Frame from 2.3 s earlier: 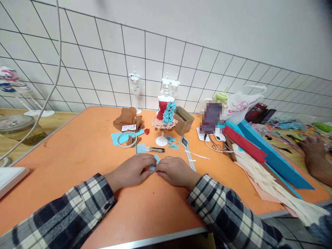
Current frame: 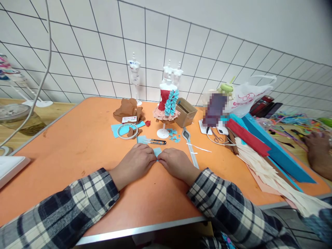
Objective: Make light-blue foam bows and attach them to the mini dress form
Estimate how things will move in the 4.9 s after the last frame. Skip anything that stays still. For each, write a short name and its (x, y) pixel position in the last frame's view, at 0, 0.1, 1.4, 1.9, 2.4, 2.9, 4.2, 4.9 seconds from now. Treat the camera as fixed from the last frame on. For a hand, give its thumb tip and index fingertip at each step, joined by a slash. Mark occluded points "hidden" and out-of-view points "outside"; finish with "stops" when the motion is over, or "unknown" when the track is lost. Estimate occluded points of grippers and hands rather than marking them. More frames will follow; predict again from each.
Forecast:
light-blue foam bow piece: (157, 152) (157, 152) (158, 153) (158, 154) (158, 155) (159, 158) (159, 158) (157, 160)

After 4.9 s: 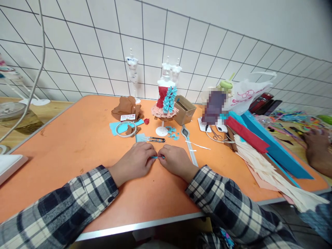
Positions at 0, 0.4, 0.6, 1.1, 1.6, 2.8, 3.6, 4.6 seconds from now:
light-blue foam bow piece: (156, 158) (156, 156) (156, 155) (156, 153) (154, 149) (158, 143) stops
left hand: (155, 158)/(157, 158) (155, 156)/(156, 157) (154, 156)/(157, 159) (151, 153)/(153, 155) (150, 149)/(152, 153) (154, 146)/(155, 149) stops
right hand: (160, 156)/(160, 157) (159, 156)/(160, 156) (158, 158)/(158, 158) (183, 137)/(181, 135) (165, 142)/(167, 143) (155, 147)/(157, 150) stops

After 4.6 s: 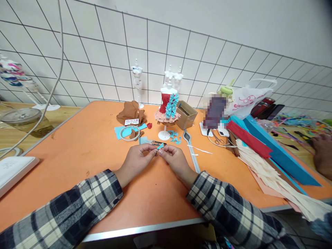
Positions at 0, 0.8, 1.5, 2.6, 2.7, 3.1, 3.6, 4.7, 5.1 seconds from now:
light-blue foam bow piece: (161, 147) (161, 148) (160, 166) (161, 158) (161, 158) (156, 159) (160, 157) (161, 157) (157, 159)
left hand: (158, 150)/(158, 153) (158, 150)/(158, 151) (152, 160)/(159, 163) (155, 159)/(156, 160) (155, 159)/(156, 161) (156, 160)/(157, 161) (157, 157)/(158, 160) stops
right hand: (159, 151)/(159, 154) (159, 152)/(161, 153) (162, 161)/(159, 162) (160, 161)/(159, 160) (160, 161)/(158, 159) (161, 159)/(158, 160) (162, 158)/(157, 157) (161, 158)/(159, 156) (164, 159)/(158, 159)

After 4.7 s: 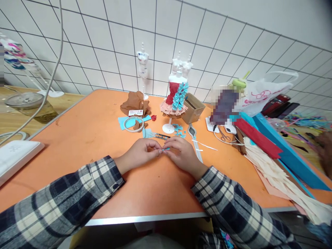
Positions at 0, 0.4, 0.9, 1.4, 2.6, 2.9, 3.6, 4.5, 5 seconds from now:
light-blue foam bow piece: (165, 149) (161, 151) (164, 142) (167, 143) (169, 146) (166, 144) (165, 145) (163, 145) (150, 130)
left hand: (163, 151)/(162, 154) (162, 151)/(161, 154) (161, 145)/(161, 148) (162, 144)/(164, 146) (165, 147)/(163, 155) (162, 146)/(159, 155) (159, 146)/(157, 151) (161, 145)/(160, 147) (153, 131)/(155, 135)
right hand: (165, 151)/(163, 149) (168, 152)/(161, 152) (161, 148)/(161, 150) (164, 146)/(166, 148) (163, 150)/(168, 148) (162, 154)/(165, 137) (164, 148)/(163, 141) (167, 145)/(166, 140) (165, 135)/(159, 129)

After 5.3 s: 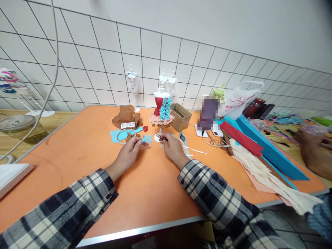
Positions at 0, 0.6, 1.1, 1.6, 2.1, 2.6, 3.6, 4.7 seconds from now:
light-blue foam bow piece: (142, 141) (140, 143) (147, 146) (146, 147) (151, 147) (151, 145) (150, 148) (149, 149)
black thread snips: (160, 139) (163, 156) (154, 159) stops
left hand: (143, 141)/(144, 145) (140, 139)/(142, 142) (150, 148)/(148, 139) (148, 145)/(146, 144) (152, 148)/(150, 148) (151, 148)/(149, 148) (149, 149)/(145, 147) (152, 148)/(146, 147)
right hand: (165, 141)/(160, 138) (166, 158)/(163, 154) (161, 145)/(157, 147) (159, 147)/(159, 148) (150, 148)/(153, 148) (153, 147)/(153, 146) (154, 151)/(151, 151) (152, 151)/(151, 149)

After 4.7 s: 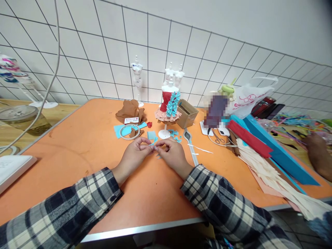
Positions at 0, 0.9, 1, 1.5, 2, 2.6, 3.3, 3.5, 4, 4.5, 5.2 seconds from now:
left hand: (157, 145)/(150, 144) (157, 145)/(154, 144) (158, 146)/(154, 145) (157, 146)/(155, 145) (155, 146)/(156, 145) (157, 145)/(156, 146) (155, 144)/(156, 152) (154, 144)/(155, 149) (155, 146)/(155, 148) (153, 144)/(153, 145) (157, 147)/(156, 155)

